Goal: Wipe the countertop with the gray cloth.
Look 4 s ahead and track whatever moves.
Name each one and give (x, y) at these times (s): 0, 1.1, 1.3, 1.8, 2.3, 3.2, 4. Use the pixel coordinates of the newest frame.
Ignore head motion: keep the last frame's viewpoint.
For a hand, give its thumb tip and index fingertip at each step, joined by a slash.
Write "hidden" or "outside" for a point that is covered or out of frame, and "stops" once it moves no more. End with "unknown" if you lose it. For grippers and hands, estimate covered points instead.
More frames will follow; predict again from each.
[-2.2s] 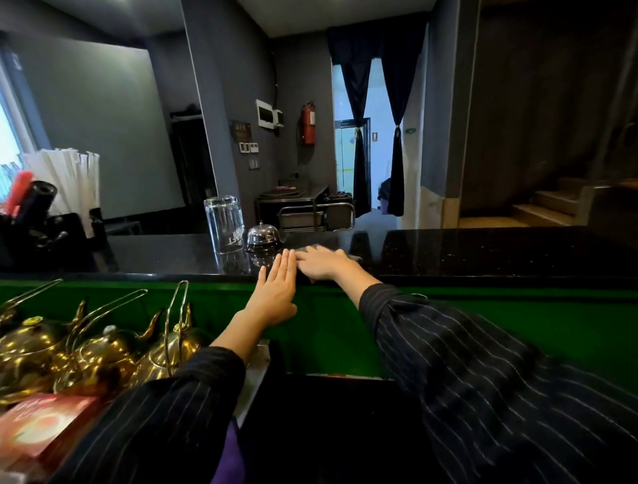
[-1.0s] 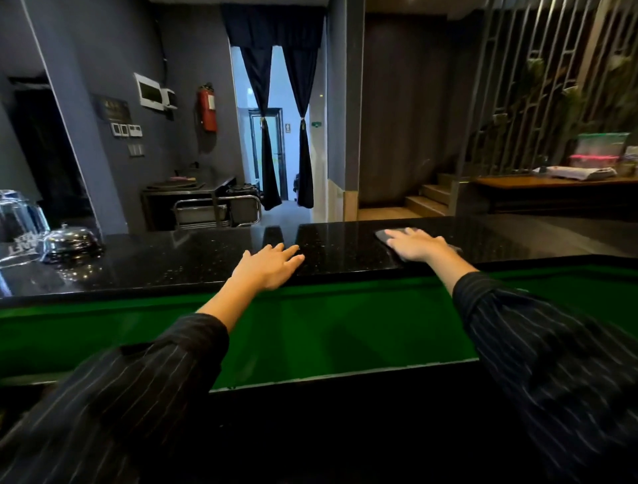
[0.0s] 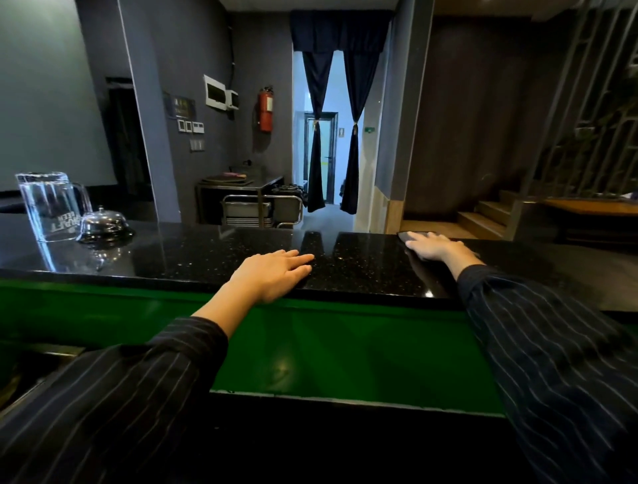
gray cloth: (427, 242) (432, 248) (353, 241) (366, 255) (253, 237) (253, 253) (218, 249)
left hand: (308, 266)/(314, 252) (320, 273)/(330, 259) (312, 266)/(318, 258) (179, 282)/(181, 268) (180, 282)/(187, 262) (122, 321)/(144, 246) (100, 307)/(120, 263)
right hand: (407, 240)/(410, 233) (406, 242)/(416, 236) (325, 240)/(337, 235) (345, 252)/(350, 242) (221, 235)/(237, 228) (221, 253)/(241, 243) (186, 251)/(200, 239)

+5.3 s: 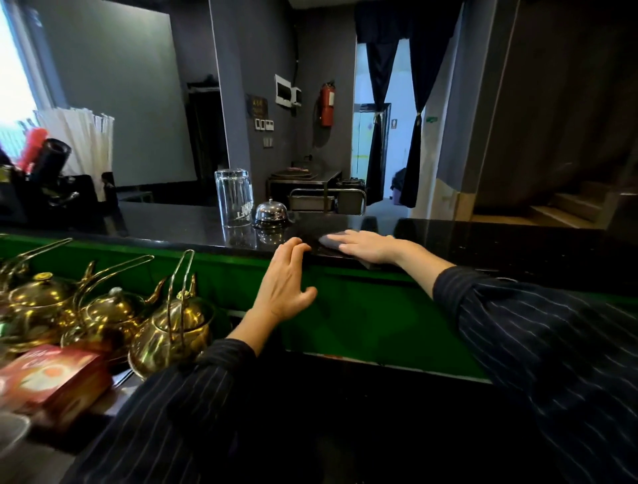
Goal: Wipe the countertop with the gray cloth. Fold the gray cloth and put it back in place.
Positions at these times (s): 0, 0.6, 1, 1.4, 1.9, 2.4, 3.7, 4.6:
gray cloth: (355, 245) (326, 250) (429, 265) outside (616, 259) (629, 255) (574, 243) (469, 300)
left hand: (314, 290)/(307, 250) (306, 313)/(299, 247) (393, 295)/(393, 226) (509, 293)/(487, 234) (522, 287)/(509, 247) (516, 280)/(476, 238) (477, 253)/(472, 240) (449, 265)/(466, 281)
right hand: (339, 244)/(328, 235) (302, 244)/(290, 240) (392, 255)/(381, 247) (631, 267)/(602, 254) (583, 247)/(578, 241) (598, 245)/(586, 238) (542, 236)/(543, 229) (478, 321)/(448, 269)

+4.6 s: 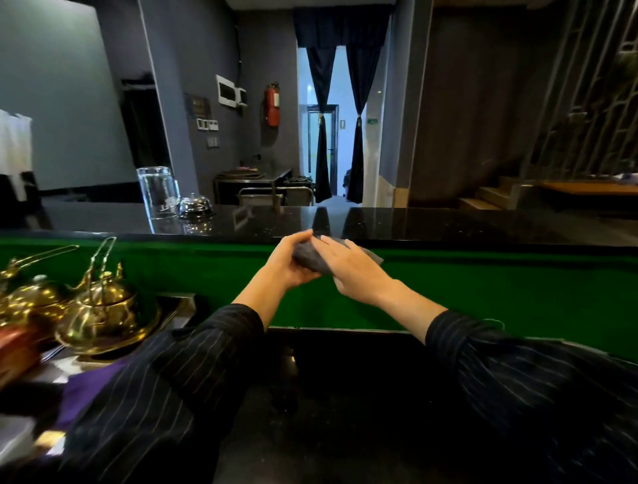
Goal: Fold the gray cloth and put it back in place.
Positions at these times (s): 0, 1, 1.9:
gray cloth: (327, 256) (173, 225) (171, 223)
left hand: (312, 233)/(323, 243) (148, 215)/(151, 211) (144, 219)/(146, 217)
right hand: (335, 272)/(313, 236) (198, 234)/(211, 212) (199, 220)/(205, 205)

